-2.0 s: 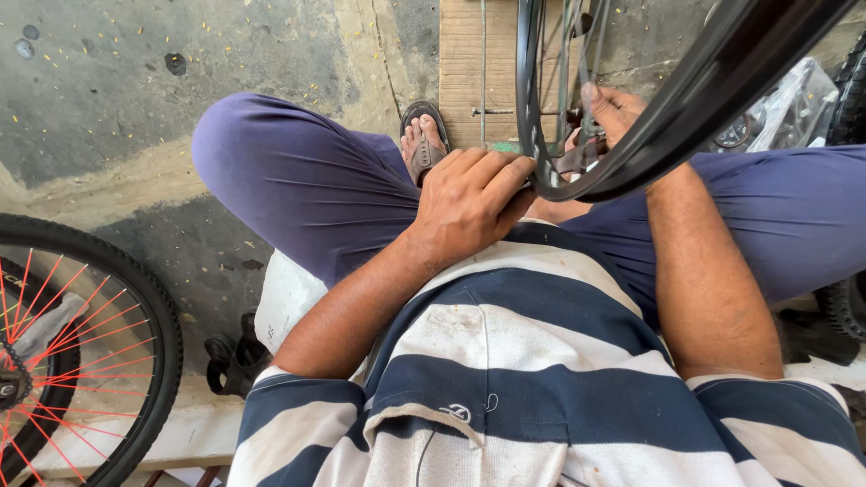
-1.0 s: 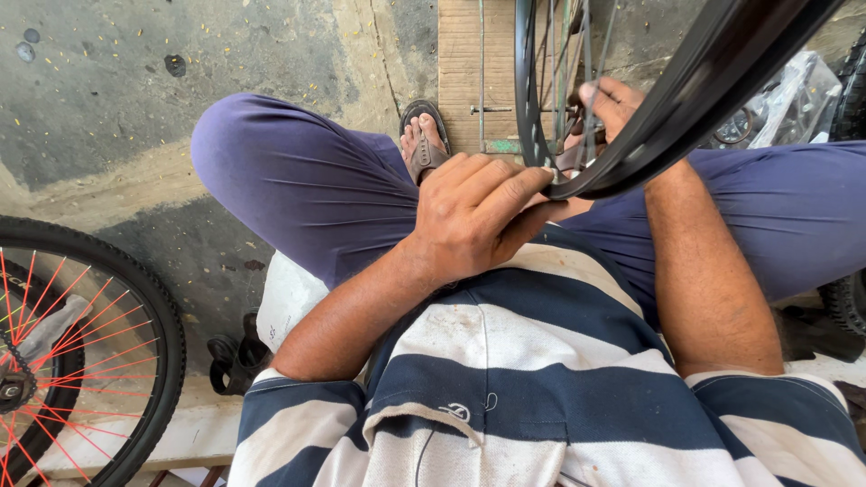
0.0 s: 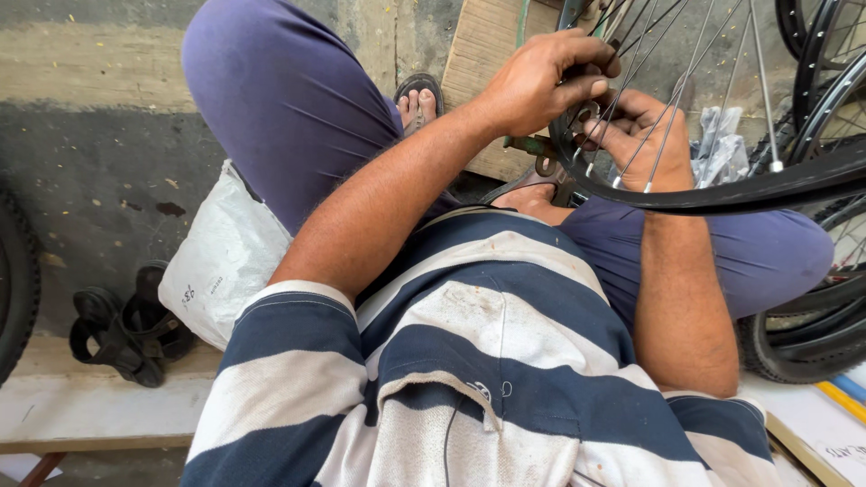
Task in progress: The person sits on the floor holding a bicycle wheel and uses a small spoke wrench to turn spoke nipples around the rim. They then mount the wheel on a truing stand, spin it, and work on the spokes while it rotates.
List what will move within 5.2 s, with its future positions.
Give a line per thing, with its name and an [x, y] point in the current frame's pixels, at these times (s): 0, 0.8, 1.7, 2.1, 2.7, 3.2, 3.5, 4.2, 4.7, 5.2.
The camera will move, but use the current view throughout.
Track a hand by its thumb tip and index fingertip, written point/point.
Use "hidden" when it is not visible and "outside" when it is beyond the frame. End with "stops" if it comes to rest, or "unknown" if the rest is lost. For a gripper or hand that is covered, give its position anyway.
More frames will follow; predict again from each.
black spoked bicycle wheel: [704, 95] [707, 78] outside [774, 7] [729, 61] [731, 64] [729, 55] [734, 23] [729, 52] [725, 64]
small round metal spoke wrench: [589, 111] [582, 98] [582, 110] [610, 129] [631, 104] [595, 101] [589, 98] [579, 93] [631, 88] [596, 99]
left hand: [600, 87]/[608, 66] [592, 105]/[588, 67] [599, 123]/[586, 81] [608, 142]/[631, 117] [594, 69]/[594, 54] [600, 108]/[603, 88] [599, 99]/[585, 70] [598, 108]/[572, 81] [599, 50]/[597, 36] [604, 94]/[617, 71]
right hand: [591, 128]/[593, 104] [566, 154]/[582, 143] [579, 156]/[583, 148] [621, 182]/[638, 146] [618, 121]/[638, 88] [590, 126]/[602, 95] [569, 144]/[590, 135] [587, 142]/[600, 122] [624, 101]/[645, 77] [600, 113]/[603, 94]

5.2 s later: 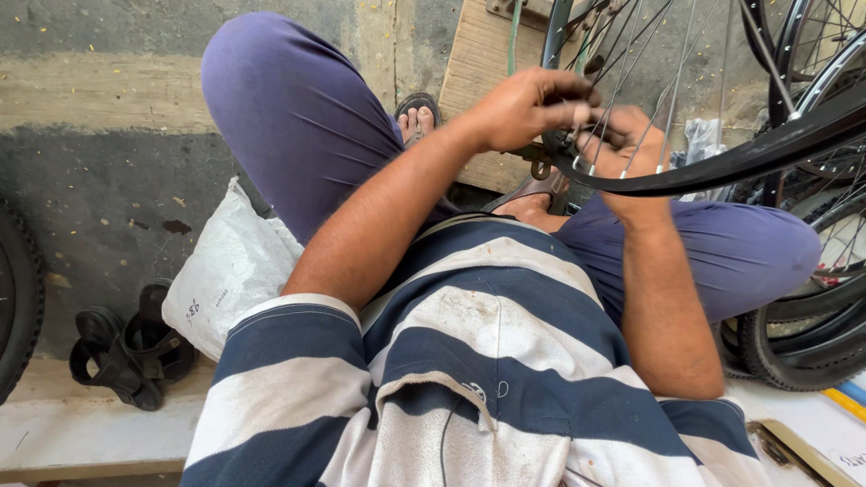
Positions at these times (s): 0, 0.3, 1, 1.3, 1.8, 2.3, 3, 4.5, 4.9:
black spoked bicycle wheel: [697, 88] [685, 81] [667, 93] [702, 103] [652, 127] [652, 132] [670, 130] [719, 56] [731, 49]
small round metal spoke wrench: [579, 124] [577, 125] [546, 108] [585, 110] [585, 129] [564, 136] [574, 134] [588, 124] [602, 136]
left hand: [586, 120]/[597, 98] [577, 140]/[571, 121] [569, 82]/[562, 65] [618, 209]/[622, 166] [528, 194]/[538, 167] [529, 197]/[539, 167] [545, 206]/[557, 182] [602, 134]/[591, 104] [605, 156]/[626, 138]
right hand: [584, 137]/[585, 120] [601, 148]/[608, 133] [550, 100]/[551, 82] [600, 113]/[594, 106] [588, 144]/[582, 133] [568, 141]/[563, 135] [580, 139]/[577, 118] [572, 171]/[592, 166] [602, 176]/[617, 160]

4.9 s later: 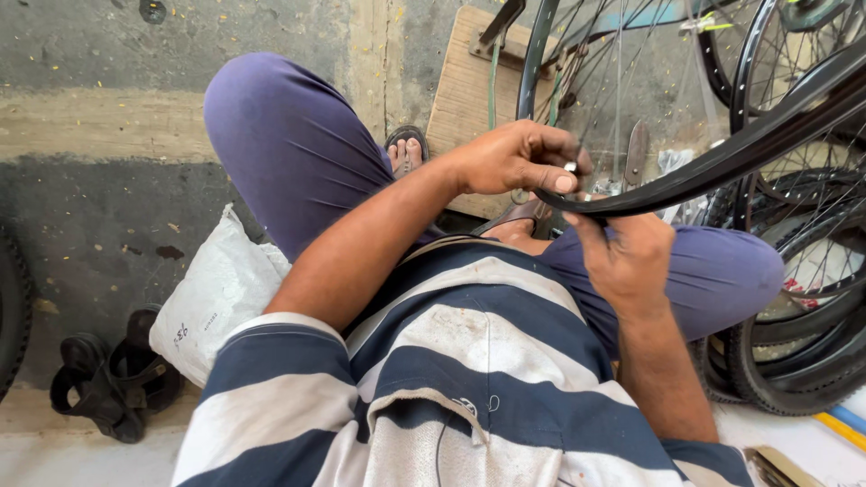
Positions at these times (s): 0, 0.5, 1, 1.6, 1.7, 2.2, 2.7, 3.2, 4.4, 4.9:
black spoked bicycle wheel: [677, 95] [661, 115] [658, 116] [676, 90] [671, 91] [663, 113] [662, 132] [659, 140] [664, 142] [685, 83]
small round metal spoke wrench: [570, 169] [540, 153] [551, 162] [572, 180] [558, 174] [537, 155] [549, 164] [547, 156] [547, 171] [548, 189]
left hand: [573, 188]/[592, 172] [547, 167]/[551, 145] [556, 176]/[550, 161] [557, 185]/[584, 166] [564, 189]/[581, 167] [555, 127]/[545, 83] [567, 141]/[556, 99] [568, 139]/[558, 95] [560, 117]/[559, 69] [556, 126]/[548, 96]
right hand: [570, 206]/[583, 191] [569, 217]/[584, 202] [563, 215]/[575, 199] [603, 220]/[619, 203] [593, 219]/[598, 200] [540, 173]/[544, 143] [546, 171]/[557, 146] [539, 159]/[541, 146] [549, 177]/[548, 156] [558, 194]/[551, 169]

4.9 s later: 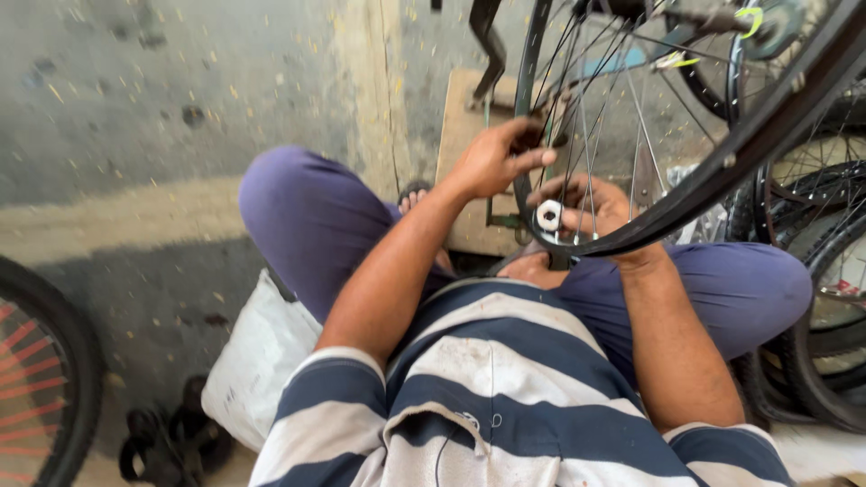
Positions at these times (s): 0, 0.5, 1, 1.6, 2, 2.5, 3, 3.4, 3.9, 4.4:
black spoked bicycle wheel: [663, 101] [624, 32] [605, 169] [608, 194] [607, 196] [600, 199] [605, 200] [604, 201] [619, 187] [632, 182]
small round metal spoke wrench: [548, 215] hidden hidden [574, 201] [575, 204] [556, 234] [563, 222] [568, 213] [576, 201] [552, 200]
left hand: [549, 157]/[539, 131] [525, 125]/[522, 103] [534, 264]/[549, 237] [516, 263]/[519, 238] [514, 265]/[519, 239] [515, 265]/[520, 239] [518, 264]/[520, 238] [519, 264]/[520, 238] [527, 277]/[520, 238] [556, 179]/[544, 140]
right hand: [557, 219]/[549, 197] [541, 200]/[552, 170] [574, 208]/[585, 195] [583, 199]/[585, 184] [589, 201]/[585, 189] [551, 204]/[538, 219] [551, 205]/[540, 214] [562, 196]/[547, 216] [569, 199]/[573, 188] [556, 202]/[551, 184]

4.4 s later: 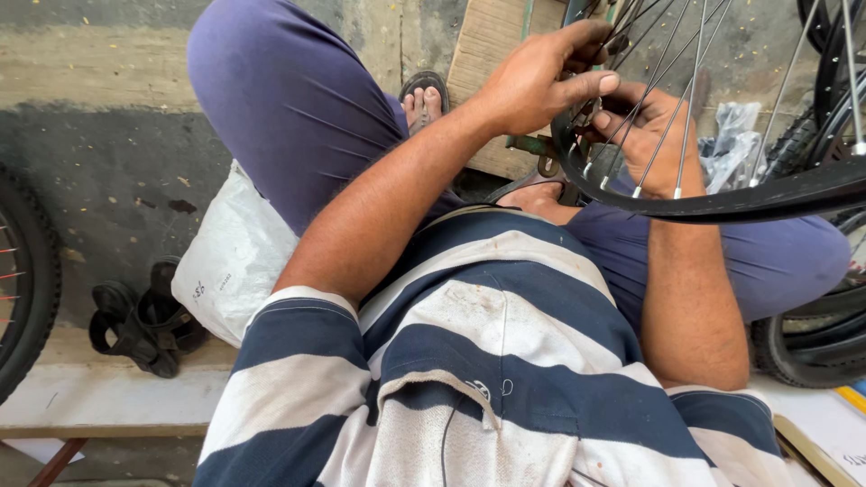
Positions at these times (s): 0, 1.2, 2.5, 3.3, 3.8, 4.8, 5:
black spoked bicycle wheel: [704, 101] [719, 83] [738, 79] [747, 58] [773, 33] [736, 82] [735, 80]
small round metal spoke wrench: [594, 111] [595, 108] [591, 105] [592, 104] [593, 104] [574, 88] [576, 88]
left hand: [608, 83]/[605, 25] [601, 128]/[595, 91] [592, 125]/[599, 90] [611, 115]/[595, 71] [605, 107]/[590, 71] [582, 110]/[581, 81] [587, 107]/[588, 68]
right hand: [598, 114]/[598, 89] [603, 145]/[618, 130] [598, 175]/[612, 165] [592, 166]/[605, 154] [584, 165]/[598, 152] [691, 192]/[731, 168] [685, 195]/[723, 163]

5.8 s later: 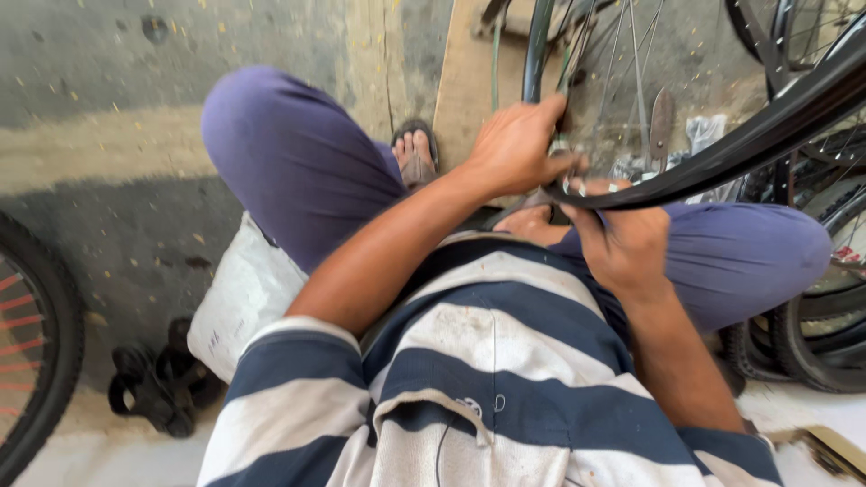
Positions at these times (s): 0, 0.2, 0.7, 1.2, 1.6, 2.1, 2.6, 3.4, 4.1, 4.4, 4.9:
black spoked bicycle wheel: [677, 88] [686, 81] [651, 100] [651, 131] [640, 138] [645, 136] [644, 140] [658, 120] [672, 106] stops
small round metal spoke wrench: [559, 149] [583, 173] [533, 135] [574, 113] [574, 117] [573, 120] [570, 122] [550, 130] [551, 136] [557, 131] [561, 136]
left hand: [578, 159]/[556, 122] [565, 173]/[598, 143] [530, 147]/[540, 114] [560, 230]/[561, 198] [519, 215]/[525, 189] [517, 216]/[531, 188] [528, 223]/[537, 194] [547, 106]/[545, 91] [561, 110]/[556, 96] [560, 112]/[556, 97] [565, 155]/[554, 127]
right hand: [567, 200]/[575, 186] [612, 211]/[631, 192] [533, 145]/[529, 117] [564, 123]/[580, 97] [562, 127]/[578, 101] [562, 129]/[578, 103] [559, 133]/[575, 105] [549, 142]/[550, 112] [554, 144]/[567, 121] [559, 140]/[561, 123] [562, 172]/[579, 161]

